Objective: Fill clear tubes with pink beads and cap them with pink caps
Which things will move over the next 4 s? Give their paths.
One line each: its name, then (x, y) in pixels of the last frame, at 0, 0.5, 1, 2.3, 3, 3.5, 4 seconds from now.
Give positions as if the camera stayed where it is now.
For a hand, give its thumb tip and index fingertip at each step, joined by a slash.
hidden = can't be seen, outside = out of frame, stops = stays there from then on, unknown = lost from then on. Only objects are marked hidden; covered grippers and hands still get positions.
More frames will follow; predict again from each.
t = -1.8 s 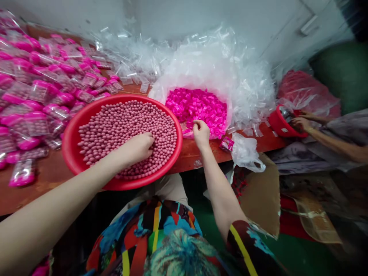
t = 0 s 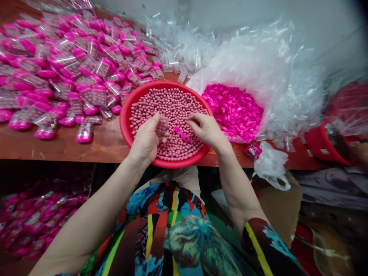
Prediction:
clear plastic tube: (162, 126) (176, 132) (174, 135) (175, 137) (178, 135) (177, 138) hidden
pink flip cap: (182, 134) (179, 117) (175, 120) (176, 126) (177, 123) (178, 128) hidden
left hand: (160, 110)/(166, 120) (181, 130)/(181, 128) (182, 129)/(182, 131) (180, 129)/(178, 134) (181, 132)/(181, 127) (183, 131)/(182, 137) (138, 83)/(133, 72)
right hand: (186, 123)/(184, 123) (185, 124)/(184, 119) (184, 127)/(178, 126) (168, 140)/(176, 120) (172, 138)/(176, 114) (168, 139)/(175, 124) (181, 123)/(177, 122)

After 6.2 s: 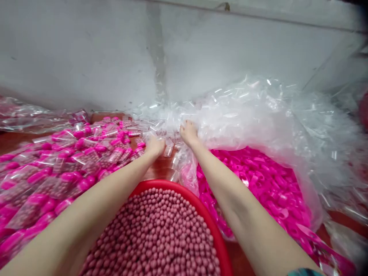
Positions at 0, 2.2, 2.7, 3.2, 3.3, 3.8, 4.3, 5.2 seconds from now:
bunch of empty clear tubes: (171, 132) (147, 213) outside outside stops
clear plastic tube: hidden hidden (136, 256) (144, 247) (146, 250) hidden hidden hidden
right hand: (183, 126)/(186, 121) (144, 194)/(155, 157) outside (162, 232)/(158, 224) (163, 235)/(156, 226) (158, 253)/(156, 258) (230, 213)/(229, 209) outside

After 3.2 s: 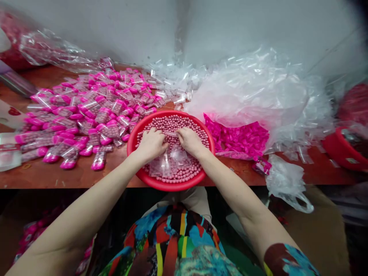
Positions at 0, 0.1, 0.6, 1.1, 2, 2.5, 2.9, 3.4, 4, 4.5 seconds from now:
clear plastic tube: (171, 135) (173, 134) hidden hidden (171, 156) (171, 157) (171, 160) (175, 163) (178, 164) hidden
pink flip cap: hidden hidden hidden hidden (174, 144) (173, 145) (174, 150) (183, 161) (186, 162) hidden
left hand: (168, 141)/(166, 141) (167, 139)/(169, 135) (168, 130)/(171, 132) (185, 139)/(185, 138) (173, 150)/(176, 150) (174, 150)/(177, 149) (174, 151)/(178, 153) (182, 160)/(182, 165) (185, 162)/(184, 167) (129, 108)/(128, 103)
right hand: (178, 134)/(175, 134) (180, 134)/(175, 133) (179, 134)/(177, 138) (216, 139)/(215, 139) (175, 145)/(177, 143) (176, 147)/(172, 146) (176, 154)/(170, 152) (188, 133)/(164, 131) (199, 135)/(172, 126) (183, 144)/(182, 142)

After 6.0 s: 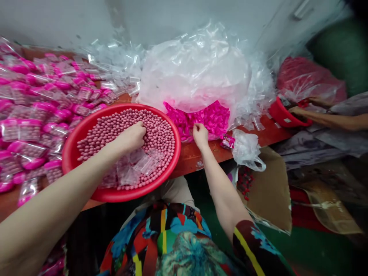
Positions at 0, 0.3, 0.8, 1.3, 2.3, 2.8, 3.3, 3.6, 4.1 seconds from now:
clear plastic tube: hidden (137, 132) (126, 155) (123, 166) (111, 157) (110, 162) (113, 163) (112, 164) (113, 160)
pink flip cap: hidden (187, 126) (146, 128) (121, 144) (133, 137) (106, 142) stops
left hand: (140, 139)/(144, 140) (146, 136)/(144, 138) (125, 154)/(130, 149) (127, 162)/(128, 163) (111, 157)/(111, 149) (109, 156)/(116, 154) (110, 157)/(120, 154) (111, 157)/(120, 155) (120, 160)/(125, 152)
right hand: (195, 126)/(193, 125) (186, 129)/(187, 127) (151, 132)/(149, 127) (127, 156)/(125, 156) (138, 140)/(135, 138) (115, 148)/(108, 143) (120, 149)/(109, 145) (120, 150)/(109, 148) (118, 151)/(108, 148)

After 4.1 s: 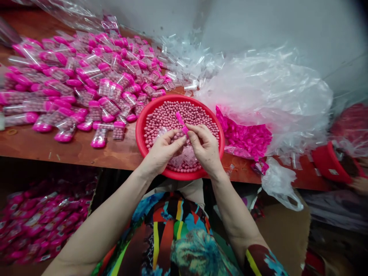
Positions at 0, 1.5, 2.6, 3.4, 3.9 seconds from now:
clear plastic tube: (180, 138) (184, 146) (186, 145) (182, 145) hidden
pink flip cap: (182, 123) (187, 136) (187, 135) (182, 134) hidden
left hand: (190, 140)/(188, 134) (195, 154)/(192, 149) (194, 142)/(193, 137) (182, 136)/(182, 129) (174, 121)/(175, 123)
right hand: (188, 132)/(182, 126) (197, 125)/(182, 133) (182, 148)/(184, 128) (174, 152)/(181, 128) (177, 140)/(179, 126)

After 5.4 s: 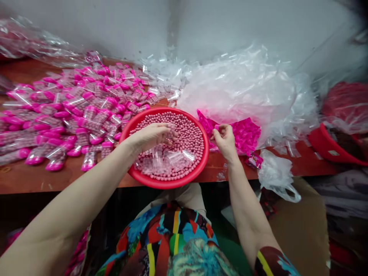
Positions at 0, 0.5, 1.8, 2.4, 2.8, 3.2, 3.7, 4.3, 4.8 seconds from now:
clear plastic tube: (170, 136) hidden (164, 151) (162, 154) (170, 160) (167, 157) hidden hidden hidden
pink flip cap: (217, 128) (195, 130) (168, 139) (165, 145) (177, 157) hidden hidden hidden hidden
clear plastic tube: hidden hidden hidden hidden hidden hidden hidden (158, 157) (180, 131)
left hand: (173, 132)/(177, 131) (181, 139)/(181, 142) (168, 147)/(169, 145) (169, 148)/(171, 149) (178, 158)/(178, 161) (177, 157)/(178, 161) (120, 116)/(107, 98) (153, 139)/(156, 141) (171, 151)/(163, 147)
right hand: (214, 129)/(218, 128) (197, 132)/(195, 134) (172, 141)/(169, 138) (170, 148)/(164, 147) (186, 125)/(163, 122) (163, 130)/(157, 126) (174, 137)/(173, 140) (159, 142)/(164, 146) (183, 126)/(184, 131)

